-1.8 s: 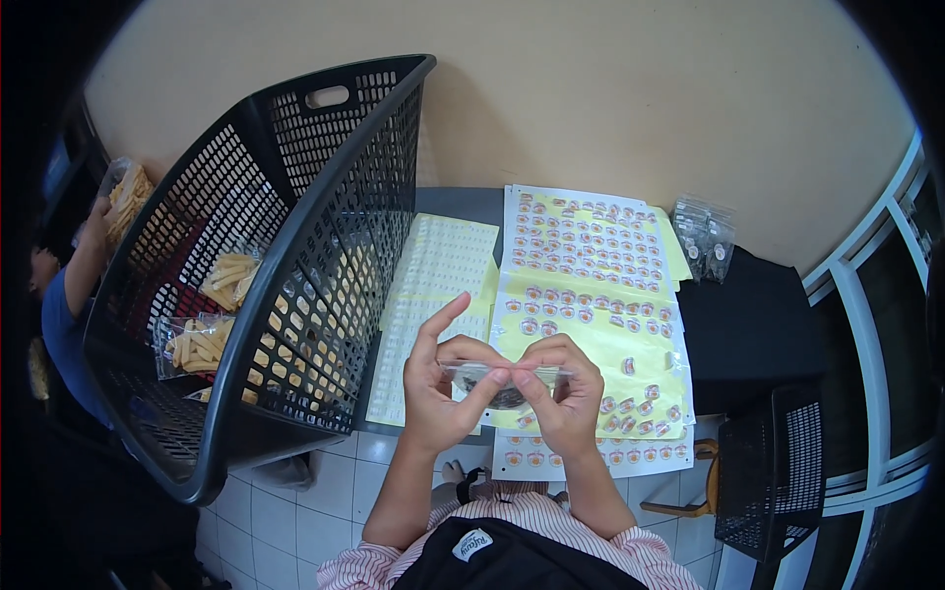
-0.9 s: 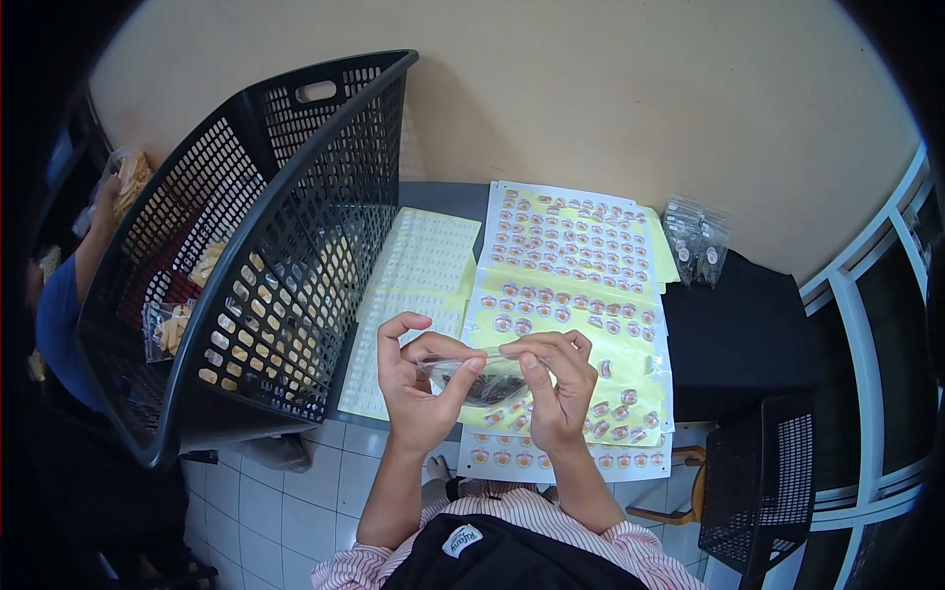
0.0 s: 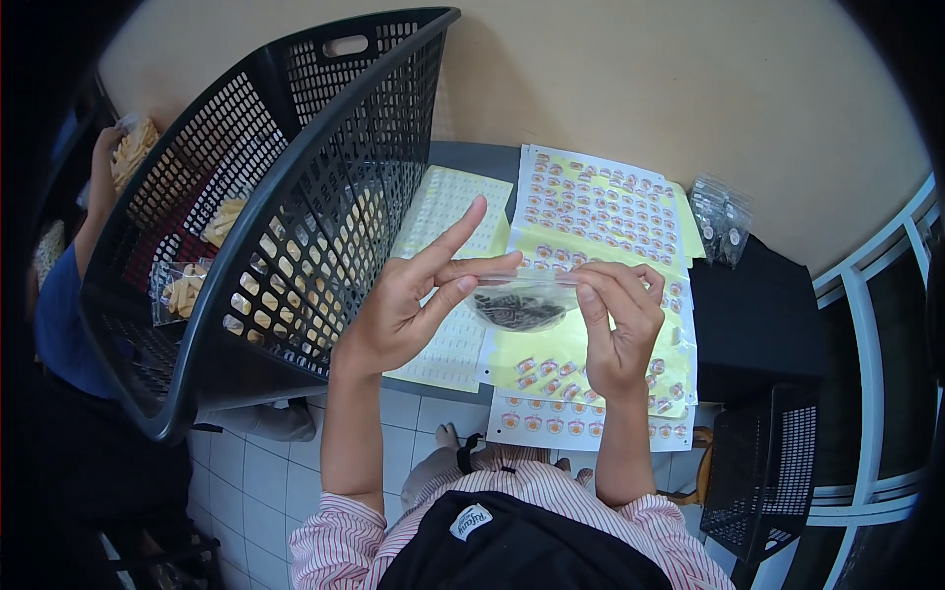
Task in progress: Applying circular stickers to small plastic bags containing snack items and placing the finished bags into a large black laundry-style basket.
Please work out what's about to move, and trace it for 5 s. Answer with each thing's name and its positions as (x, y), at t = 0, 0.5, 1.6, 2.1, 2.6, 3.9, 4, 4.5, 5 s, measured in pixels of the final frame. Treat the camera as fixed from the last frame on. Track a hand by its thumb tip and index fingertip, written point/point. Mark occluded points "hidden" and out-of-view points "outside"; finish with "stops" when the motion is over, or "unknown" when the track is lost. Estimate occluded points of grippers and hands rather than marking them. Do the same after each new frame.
clear bag of dark spiral snacks: (521, 302) (501, 306) (600, 297) (599, 292) (566, 313) (539, 335) (541, 335) (543, 330) (483, 356)
round logo sticker: (679, 336) (679, 336) (678, 333) (699, 332) (586, 312) (555, 347) (559, 343) (560, 342) (544, 353)
left hand: (474, 278)/(469, 196) (476, 330)/(482, 294) (578, 296)/(588, 292) (586, 302)/(583, 292) (564, 334)/(552, 296) (528, 361)/(549, 329) (530, 361)/(549, 328) (537, 360)/(545, 316) (546, 361)/(475, 307)
right hand: (579, 287)/(565, 284) (602, 314)/(600, 268) (673, 339)/(678, 342) (699, 334)/(699, 335) (599, 331)/(595, 316) (569, 363)/(567, 345) (575, 361)/(568, 342) (577, 359)/(570, 343) (540, 373)/(551, 369)

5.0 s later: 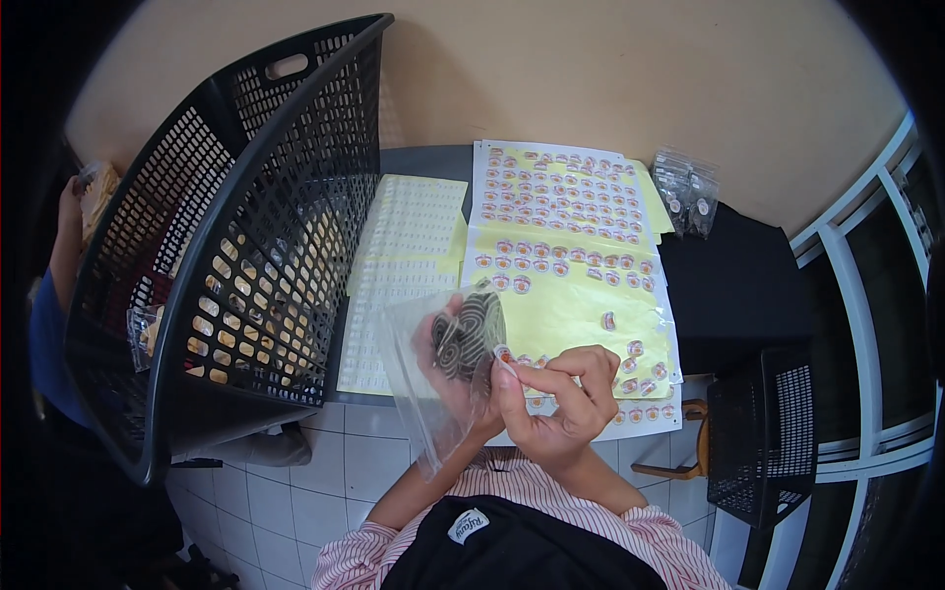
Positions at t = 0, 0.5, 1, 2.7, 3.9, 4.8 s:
clear bag of dark spiral snacks: (446, 364) (445, 360) (481, 312) (490, 320) (365, 375) (405, 345)
round logo sticker: (503, 355) (483, 349) (491, 326) (492, 337) (367, 390) (397, 351)
left hand: (511, 361)/(431, 316) (495, 346)/(433, 310) (498, 348)/(478, 286) (499, 339)/(493, 301) (385, 394)/(375, 361) (408, 358)/(409, 333)
right hand: (504, 375)/(513, 370) (478, 371)/(493, 364) (517, 347)/(517, 324) (491, 381)/(494, 317) (585, 331)/(601, 297) (440, 279)/(445, 257)

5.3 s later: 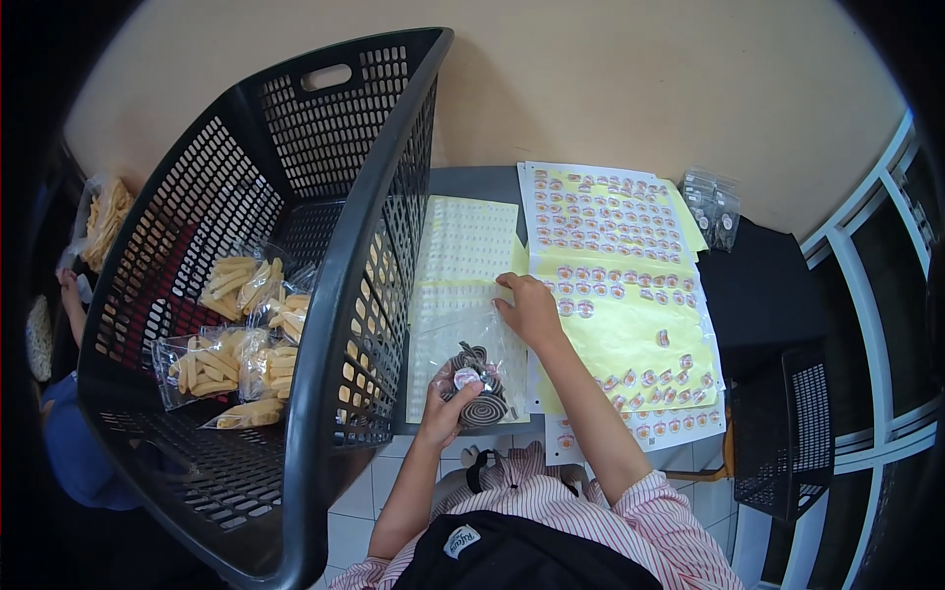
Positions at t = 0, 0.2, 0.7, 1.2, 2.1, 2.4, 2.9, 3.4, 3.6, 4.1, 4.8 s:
clear bag of dark spiral snacks: (471, 369) (472, 367) (487, 368) (534, 367) (560, 366) (563, 350) (564, 345) (562, 331) (550, 345) (547, 359) (548, 358)
round logo sticker: (467, 379) (469, 379) (478, 376) (542, 375) (560, 364) (570, 354) (560, 354) (554, 358) (551, 360) (559, 372) (566, 375)
small white label: hidden (499, 287) (523, 282) (544, 321) (567, 326) (557, 306) (541, 334) (553, 349) (572, 326) (539, 327) (527, 331)
left hand: (479, 384)/(477, 360) (480, 383)/(478, 359) (491, 379)/(484, 353) (538, 378)/(503, 323) (533, 359)/(511, 318) (539, 346)/(530, 310) (522, 342)/(532, 342) (543, 356)/(539, 352) (542, 362)/(532, 350) (551, 375)/(522, 319) (549, 381)/(519, 328)
right hand: (498, 303)/(503, 285) (499, 303)/(504, 292) (525, 284)/(532, 282) (541, 329)/(543, 306) (571, 346)/(577, 308) (572, 383)/(596, 295) (554, 401)/(579, 326) (561, 354)/(567, 344) (576, 331)/(580, 325) (546, 329)/(550, 325) (531, 339)/(542, 333)

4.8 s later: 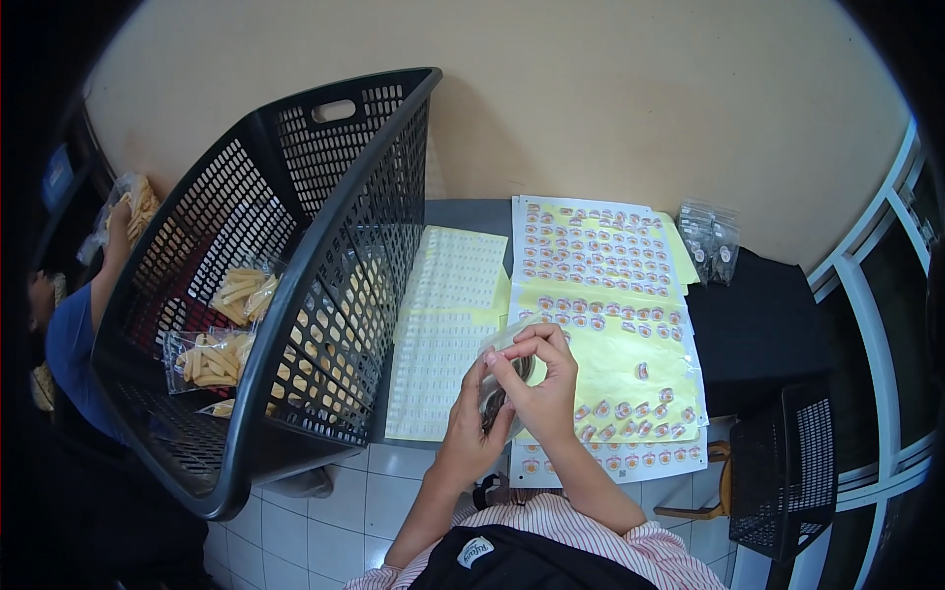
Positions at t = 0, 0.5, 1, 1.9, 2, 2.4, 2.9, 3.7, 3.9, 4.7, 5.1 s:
clear bag of dark spiral snacks: (503, 381) (521, 390) (575, 395) (648, 382) (689, 352) (733, 284) (717, 273) (722, 261) stops
round logo sticker: (522, 398) (528, 400) (581, 404) (657, 390) (692, 360) (731, 290) (717, 277) (723, 265) stops
small white label: (487, 354) (497, 357) (540, 357) (606, 351) hidden hidden hidden hidden hidden hidden hidden
left hand: (511, 405)/(484, 352) (519, 407)/(491, 352) (556, 408)/(538, 352) (624, 418)/(574, 346) (587, 412)/(532, 351) (442, 414)/(408, 395) (424, 418)/(401, 408) (430, 417)/(413, 410) (437, 419)/(423, 411) (75, 352)/(78, 334) (255, 274)/(257, 251)
right hand: (491, 362)/(503, 357) (509, 354)/(532, 351) (574, 364)/(598, 351) (641, 410)/(645, 372) (678, 381)/(683, 359) (723, 300)/(732, 297) (712, 288)/(719, 280) (722, 289)/(734, 275) (711, 289)/(715, 276) (307, 219)/(312, 198) (299, 247)/(310, 227)

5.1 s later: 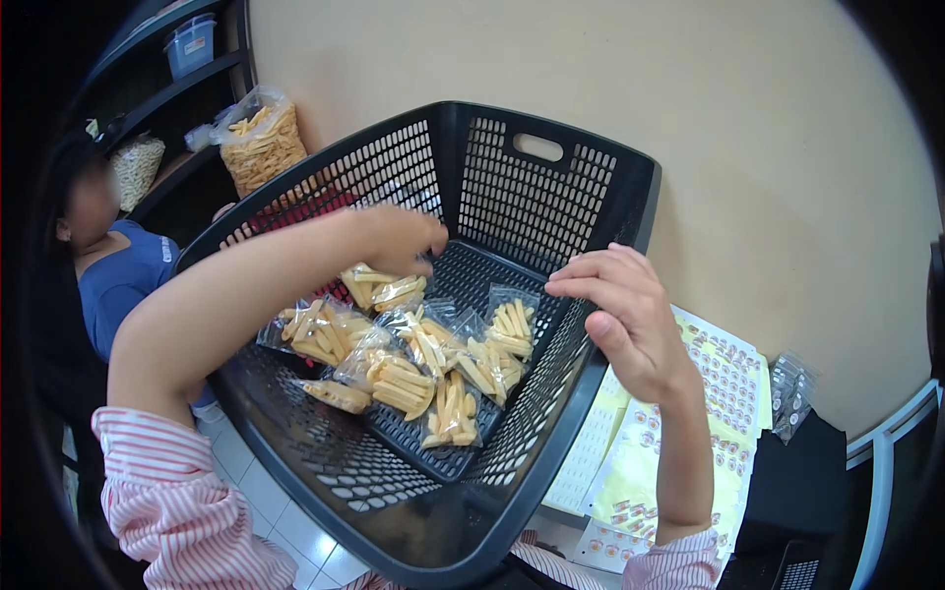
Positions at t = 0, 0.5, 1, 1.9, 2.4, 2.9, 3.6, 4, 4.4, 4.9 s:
clear bag of yellow stick snacks: (487, 364) (487, 364) (508, 187) (857, 514) (747, 525) (702, 515) stops
left hand: (423, 277)/(428, 253) (470, 349)/(452, 353) (468, 156)/(463, 153) (784, 501)/(789, 448) (698, 490)/(698, 472) (677, 492)/(675, 454) (679, 494)/(676, 435) (674, 492)/(666, 436) (670, 488)/(656, 431) (668, 485)/(655, 425)
right hand: (572, 321)/(565, 294) (567, 327)/(563, 284) (566, 316)/(567, 268) (795, 448)/(793, 436) (716, 486)/(720, 476) (686, 491)/(692, 483) (687, 496)/(691, 490) (679, 494)/(685, 488) (683, 489)/(682, 484) (690, 488)/(694, 486)

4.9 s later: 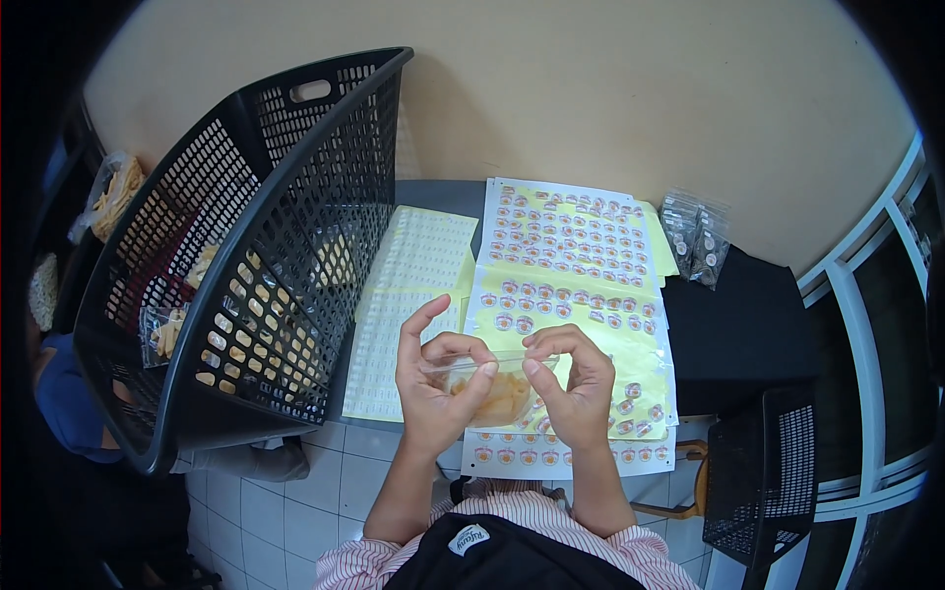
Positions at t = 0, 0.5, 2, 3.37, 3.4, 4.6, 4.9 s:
clear bag of yellow stick snacks: (496, 391) (493, 396) (497, 388) (504, 383) (504, 383) (498, 387) (481, 378)
left hand: (492, 366)/(440, 299) (488, 366)/(437, 301) (492, 361)/(416, 287) (481, 354)/(434, 288) (481, 355)/(432, 288) (488, 374)/(428, 287) (472, 402)/(456, 326)
right hand: (524, 363)/(532, 360) (517, 364)/(523, 356) (537, 358)/(528, 354) (509, 369)/(515, 362) (508, 370)/(514, 362) (499, 380)/(502, 375) (503, 362)/(501, 340)

